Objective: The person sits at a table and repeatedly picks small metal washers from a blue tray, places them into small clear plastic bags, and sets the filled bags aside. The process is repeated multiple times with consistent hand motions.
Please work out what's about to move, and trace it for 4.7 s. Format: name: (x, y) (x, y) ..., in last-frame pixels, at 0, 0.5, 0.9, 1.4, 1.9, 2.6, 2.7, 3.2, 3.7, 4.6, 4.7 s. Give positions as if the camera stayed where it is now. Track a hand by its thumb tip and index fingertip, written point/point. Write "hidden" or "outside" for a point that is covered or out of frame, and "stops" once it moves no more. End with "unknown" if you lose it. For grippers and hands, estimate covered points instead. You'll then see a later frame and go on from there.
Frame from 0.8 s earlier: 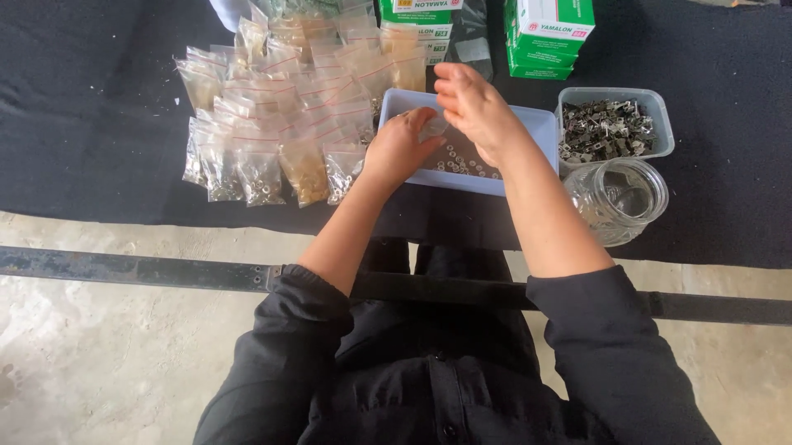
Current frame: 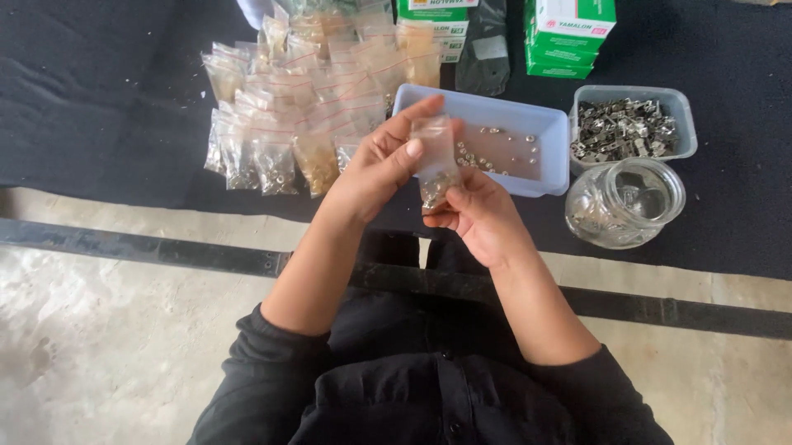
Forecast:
small clear zip bag of metal washers: (434, 163) (430, 195) (431, 207) (481, 220) (485, 211) (462, 217) (464, 219) (449, 235) (298, 119) (382, 69) (382, 70)
left hand: (422, 148)/(436, 98) (431, 175)/(458, 178) (425, 189)/(450, 190) (484, 251)/(478, 188) (478, 249)/(476, 240) (489, 255)/(480, 247) (487, 249)/(479, 247) (450, 239)/(455, 235) (303, 126)/(307, 131) (375, 60)/(374, 40) (375, 65)/(370, 40)
right hand: (449, 189)/(443, 180) (440, 226)/(446, 215) (449, 229)/(446, 231) (492, 214)/(486, 213) (509, 199)/(501, 211) (476, 205)/(471, 215) (477, 208)/(472, 215) (459, 236)/(459, 231) (493, 259)/(492, 248) (493, 263)/(491, 256) (493, 262)/(490, 256)

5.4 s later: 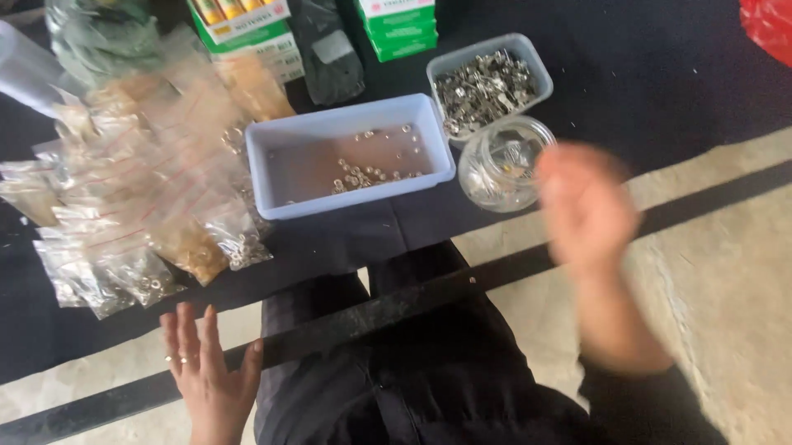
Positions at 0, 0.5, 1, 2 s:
empty small clear zip bag: hidden hidden (544, 126) (359, 256)
left hand: (257, 339)/(209, 310) (276, 321)/(221, 296) (265, 327)/(214, 296) (355, 309)/(340, 257)
right hand: (559, 188)/(539, 177) (489, 191)/(486, 172) (532, 113)/(532, 125) (391, 218)/(387, 228)

